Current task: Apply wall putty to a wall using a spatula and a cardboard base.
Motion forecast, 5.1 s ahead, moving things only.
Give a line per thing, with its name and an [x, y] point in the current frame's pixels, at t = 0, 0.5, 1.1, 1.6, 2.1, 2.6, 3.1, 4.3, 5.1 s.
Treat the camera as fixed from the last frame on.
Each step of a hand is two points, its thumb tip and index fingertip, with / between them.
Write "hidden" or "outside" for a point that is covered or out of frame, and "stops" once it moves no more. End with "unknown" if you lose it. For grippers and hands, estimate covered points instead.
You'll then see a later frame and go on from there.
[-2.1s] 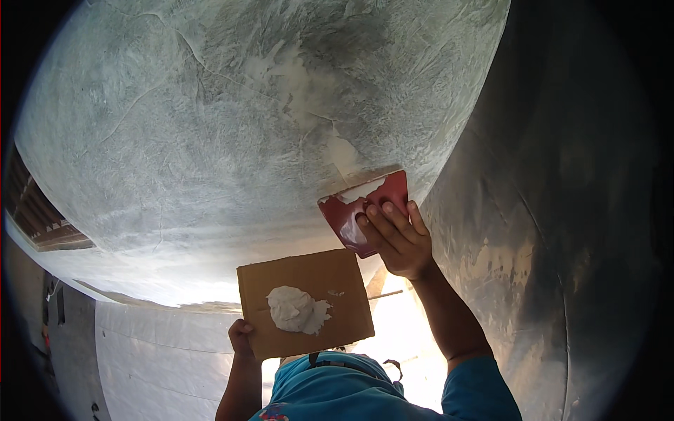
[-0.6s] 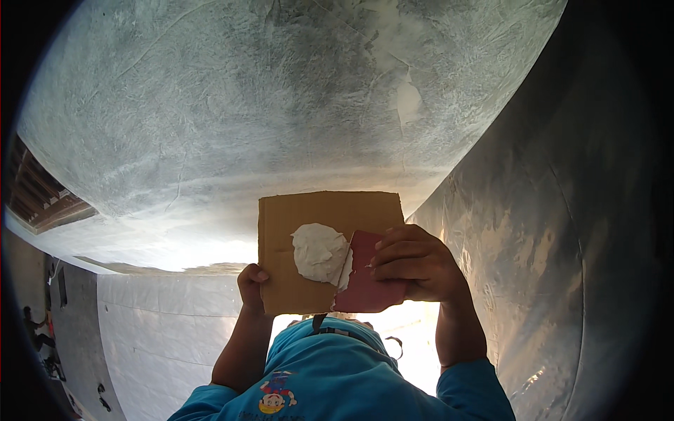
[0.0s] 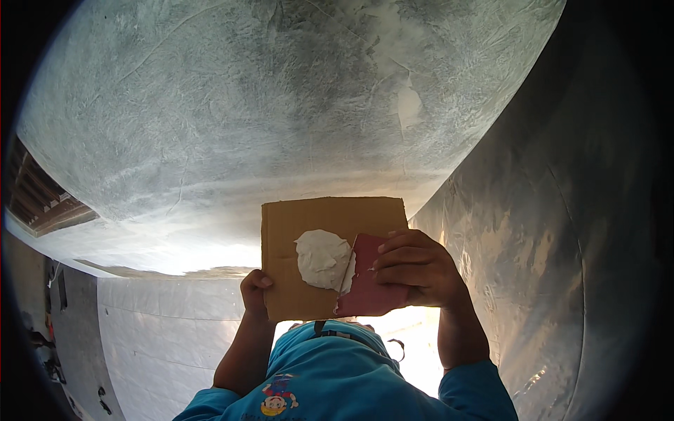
red plastic putty spatula: [374, 275] [394, 269] [413, 206] [410, 176] [379, 148] [406, 169] [389, 173] [411, 158] [366, 167]
cardboard base with white putty: [335, 259] [335, 259] [321, 255] [297, 258] [266, 256] [264, 253] [268, 256] [274, 254] [266, 256]
left hand: [259, 280]/[289, 255] [259, 279]/[290, 254] [249, 276]/[277, 250] [229, 277]/[254, 253] [200, 275]/[222, 250] [195, 271]/[217, 245] [199, 274]/[224, 248] [206, 273]/[232, 247] [198, 274]/[226, 246]
right hand: [384, 298]/[380, 276] [401, 274]/[399, 261] [425, 230]/[427, 211] [407, 202]/[426, 173] [361, 172]/[389, 147] [387, 195]/[414, 169] [381, 199]/[404, 169] [398, 188]/[419, 160] [360, 194]/[378, 166]

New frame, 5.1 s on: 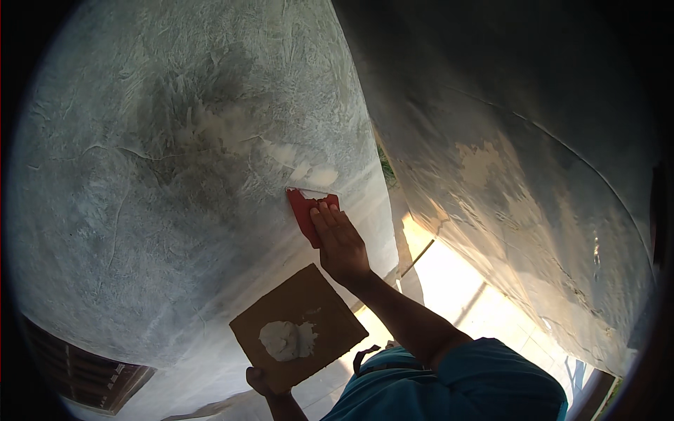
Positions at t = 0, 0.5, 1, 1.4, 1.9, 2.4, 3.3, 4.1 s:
red plastic putty spatula: [312, 214] [321, 203] [311, 201] [324, 181] [333, 178] [339, 171] [324, 193] [329, 220]
cardboard base with white putty: [298, 328] [309, 315] [312, 310] [315, 305] [317, 304] [323, 302] [293, 324] [304, 316]
left hand: [253, 371]/[262, 339] [267, 355]/[276, 326] [272, 348]/[281, 320] [272, 347]/[283, 320] [277, 346]/[287, 317] [289, 348]/[298, 317] [255, 361]/[264, 333] [262, 356]/[270, 327]
right hand: [324, 236]/[318, 207] [324, 233]/[324, 201] [318, 228]/[315, 197] [331, 215]/[327, 182] [341, 211]/[338, 178] [348, 207]/[341, 175] [321, 222]/[318, 196] [345, 238]/[337, 214]

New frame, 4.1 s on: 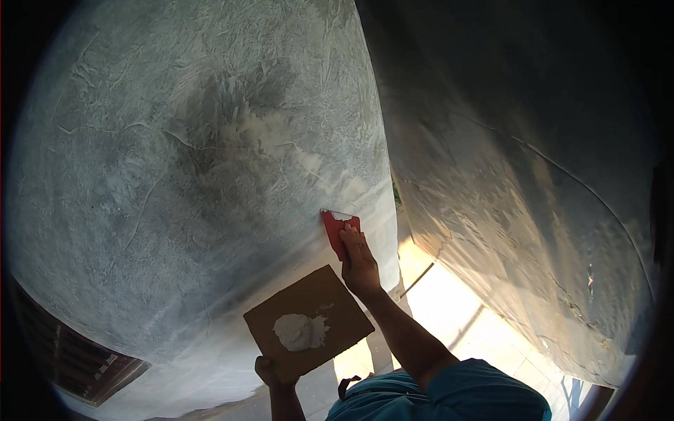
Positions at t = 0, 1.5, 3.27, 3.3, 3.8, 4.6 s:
red plastic putty spatula: [340, 230] [343, 231] [345, 182] [343, 184] [363, 189] [337, 230]
right hand: [353, 249]/[348, 225] [354, 253]/[349, 233] [353, 207]/[352, 178] [351, 210]/[350, 181] [367, 218]/[364, 187] [354, 245]/[336, 224]

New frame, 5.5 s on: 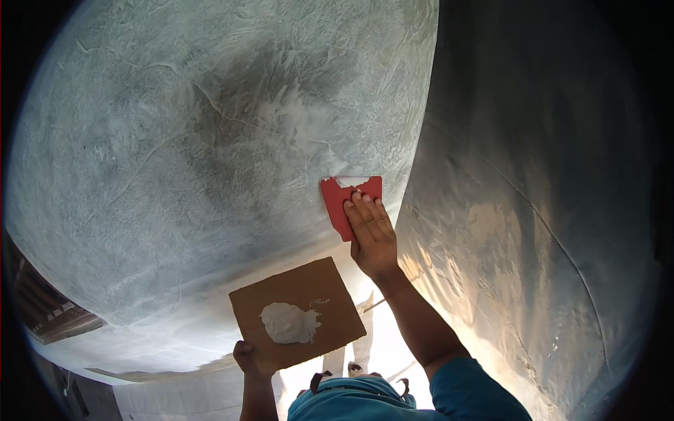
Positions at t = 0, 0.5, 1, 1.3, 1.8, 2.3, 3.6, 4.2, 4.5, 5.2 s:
red plastic putty spatula: [350, 203] [348, 198] [391, 215] [369, 222] [332, 227] [380, 211] [373, 228] [352, 215] [326, 237] [349, 238]
cardboard base with white putty: [297, 315] [296, 314] [294, 314] [283, 322] [259, 329] [269, 330] [282, 324] [264, 330] [262, 329] [271, 328]
right hand: [361, 229]/[349, 204] [361, 222]/[347, 198] [389, 237]/[392, 210] [366, 242]/[374, 216] [320, 252]/[337, 225] [376, 235]/[388, 212] [375, 251]/[376, 227] [333, 235]/[353, 215] [316, 263]/[327, 240] [354, 261]/[356, 240]

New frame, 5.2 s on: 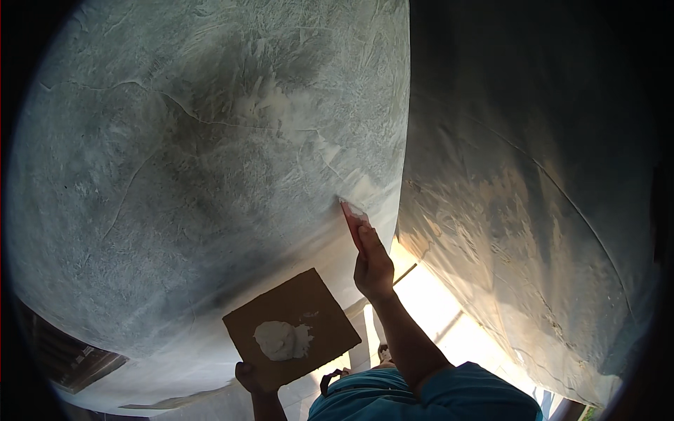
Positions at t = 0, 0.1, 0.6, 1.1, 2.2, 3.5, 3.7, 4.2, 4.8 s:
red plastic putty spatula: [355, 224] [378, 202] [376, 200] [381, 226] [348, 233] [375, 259] [373, 297] [377, 295] [381, 310]
cardboard base with white putty: [292, 329] [289, 329] [296, 321] [306, 318] [290, 328] [325, 306] [330, 304] [342, 300] [338, 310]
left hand: [242, 364]/[253, 336] [241, 365]/[251, 336] [245, 358]/[256, 332] [254, 356]/[265, 328] [240, 365]/[247, 340] [272, 346]/[284, 319] [279, 344]/[293, 316] [291, 346]/[303, 316] [279, 348]/[296, 320]
right hand: [364, 247]/[362, 225] [374, 231]/[376, 206] [375, 229]/[372, 205] [395, 244]/[395, 225] [357, 256]/[358, 233] [387, 269]/[389, 256] [388, 304]/[380, 295] [396, 304]/[383, 301] [400, 323]/[390, 315]

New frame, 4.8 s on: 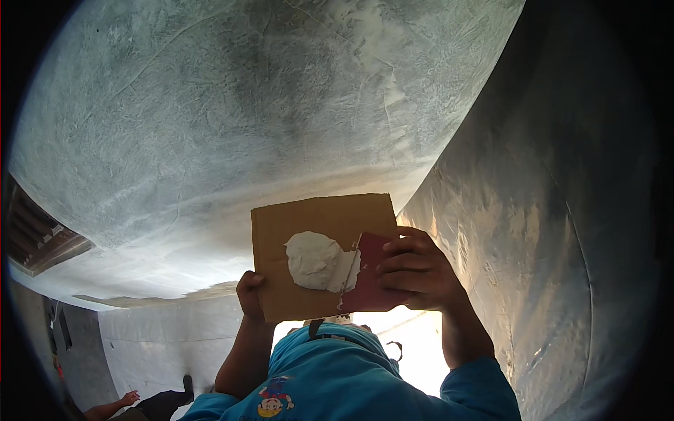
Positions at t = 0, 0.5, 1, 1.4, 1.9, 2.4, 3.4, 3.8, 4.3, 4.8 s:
red plastic putty spatula: [375, 273] [393, 231] [398, 226] [526, 71] [454, 31] [498, 31] [470, 92] [465, 69] [465, 54] [462, 63]
cardboard base with white putty: [326, 258] [321, 255] [317, 253] [322, 242] [334, 236] [331, 235] [327, 238] [337, 233] [339, 235] [333, 237]
left hand: [253, 275]/[281, 252] [247, 274]/[275, 250] [244, 266]/[269, 244] [250, 261]/[275, 238] [267, 269]/[282, 251] [268, 273]/[280, 253] [264, 268]/[276, 249] [270, 265]/[282, 249] [274, 268]/[289, 251] [267, 267]/[279, 251]
right hand: [386, 293]/[382, 281] [401, 250]/[405, 231] [408, 240]/[409, 220] [520, 103]/[532, 81] [454, 70]/[465, 33] [501, 74]/[511, 36] [473, 116]/[474, 88] [465, 99]/[465, 72] [466, 82]/[464, 54] [462, 93]/[464, 65]

